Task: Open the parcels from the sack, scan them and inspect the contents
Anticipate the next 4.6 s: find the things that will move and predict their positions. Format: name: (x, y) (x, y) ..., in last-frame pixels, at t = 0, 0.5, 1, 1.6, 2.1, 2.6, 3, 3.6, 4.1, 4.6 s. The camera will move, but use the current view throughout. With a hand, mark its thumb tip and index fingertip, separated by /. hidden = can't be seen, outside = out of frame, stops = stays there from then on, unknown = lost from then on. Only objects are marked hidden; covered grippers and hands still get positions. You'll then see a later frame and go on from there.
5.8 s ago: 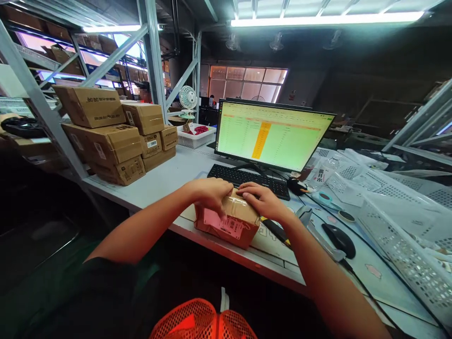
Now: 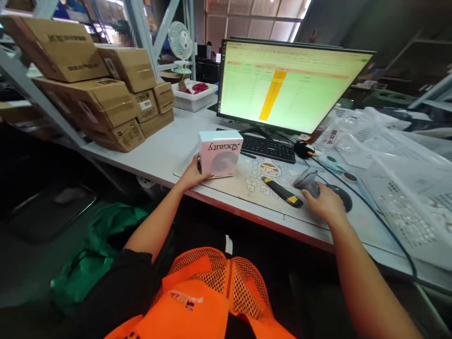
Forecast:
grey barcode scanner: (309, 185) (317, 173) (291, 149) (302, 179) (304, 185) stops
pink and pale blue beauty product box: (220, 154) (238, 180) (240, 182) (227, 167) (211, 161) (213, 167) (218, 160) stops
left hand: (214, 175)/(203, 155) (219, 193)/(223, 179) (224, 202)/(224, 178) (217, 171)/(210, 158) (193, 155)/(197, 158) (195, 157)/(199, 159) (213, 169)/(199, 156) stops
right hand: (305, 190)/(316, 183) (309, 182)/(315, 186) (280, 158)/(300, 163) (305, 181)/(311, 177) (332, 194)/(338, 185) (331, 191)/(333, 183) stops

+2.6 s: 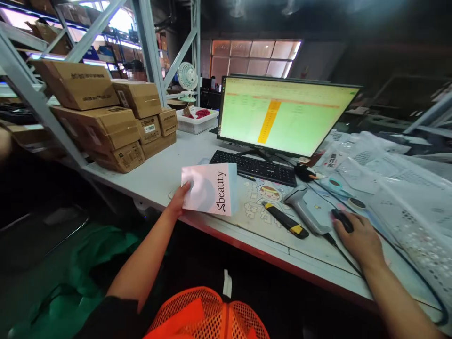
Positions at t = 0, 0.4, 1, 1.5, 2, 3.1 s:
pink and pale blue beauty product box: (209, 189) (215, 183) (213, 183) (213, 183) (213, 183) (208, 180)
left hand: (190, 179)/(196, 180) (209, 192)/(195, 178) (209, 194)/(195, 179) (210, 194)/(196, 179) (209, 193)/(195, 178) (203, 176)/(181, 160)

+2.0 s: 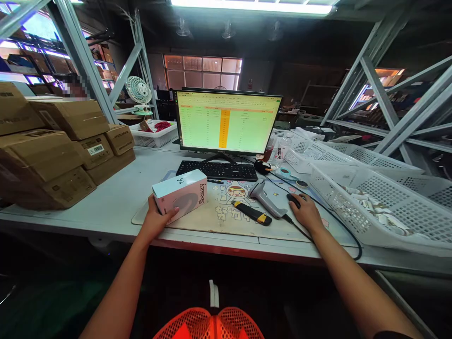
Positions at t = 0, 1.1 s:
pink and pale blue beauty product box: (180, 195) (170, 194)
left hand: (177, 207)/(161, 195) (163, 191)/(136, 178)

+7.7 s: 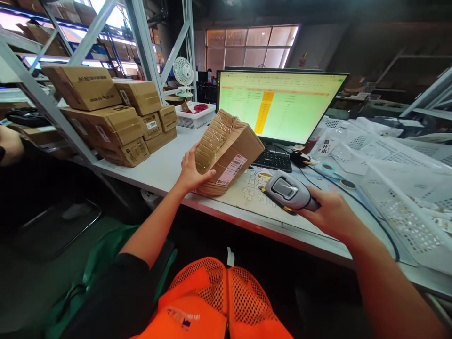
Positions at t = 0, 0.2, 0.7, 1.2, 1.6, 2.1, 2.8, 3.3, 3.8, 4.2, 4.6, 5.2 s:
black and yellow utility knife: (278, 200) (278, 200) (278, 200) (278, 200) (278, 200) (278, 200) (279, 202) (275, 185) (265, 177) (266, 186) (267, 200) (274, 206)
grey barcode scanner: (291, 193) (282, 204) (290, 178) (295, 179) (295, 193) stops
long taped cardboard parcel: (226, 155) (225, 156) (219, 155) (185, 171) (193, 168) (194, 169) (195, 168) (204, 171) (205, 180) (206, 180) (205, 179) (195, 169)
left hand: (213, 173)/(200, 143) (214, 173)/(200, 143) (205, 176)/(188, 142) (176, 167)/(181, 145) (184, 166)/(190, 149) (184, 168)/(190, 151) (184, 167)/(191, 151) (190, 197)/(200, 166) (190, 207)/(198, 175) (189, 204)/(194, 165) (188, 202)/(194, 163) (190, 151)/(182, 151)
right hand: (291, 205)/(291, 196) (283, 210)/(279, 198) (284, 189)/(288, 184) (290, 186)/(302, 186) (273, 166)/(272, 164) (271, 164)/(271, 164) (262, 191)/(263, 185) (263, 166)/(257, 165) (246, 160)/(242, 160) (244, 171)/(242, 174) (246, 185)/(243, 187) (257, 185)/(254, 180)

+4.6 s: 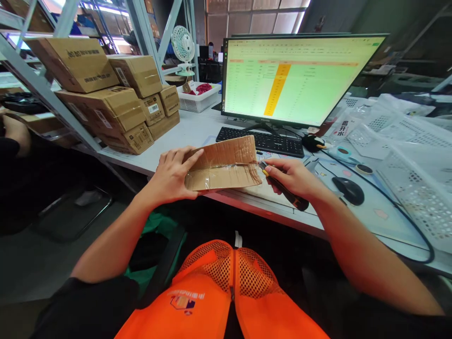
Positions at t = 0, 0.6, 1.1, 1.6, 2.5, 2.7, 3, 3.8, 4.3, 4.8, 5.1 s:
black and yellow utility knife: (284, 187) (288, 193) (288, 198) (282, 176) (241, 161) (271, 185) (279, 194) (202, 122) (149, 162) (211, 153) (246, 148)
long taped cardboard parcel: (215, 166) (203, 156) (194, 152) (185, 156) (193, 173) (197, 177) (196, 175) (185, 149) (180, 157) (189, 158) (205, 157)
left hand: (199, 189)/(204, 149) (198, 136)/(189, 137) (176, 145)/(176, 133) (209, 149)/(204, 138) (226, 189)/(219, 187) (226, 191)/(219, 189) (222, 192)/(217, 193) (184, 159)/(175, 154) (170, 170)/(167, 177) (185, 171)/(181, 173) (198, 169)/(193, 170)
right hand: (261, 171)/(257, 174) (272, 172)/(267, 167) (274, 179)/(270, 172) (264, 166)/(266, 157) (244, 169)/(241, 167) (249, 178)/(248, 179) (251, 185)/(252, 189) (199, 129)/(200, 129) (150, 156)/(156, 157) (216, 153)/(218, 160) (250, 150)/(252, 156)

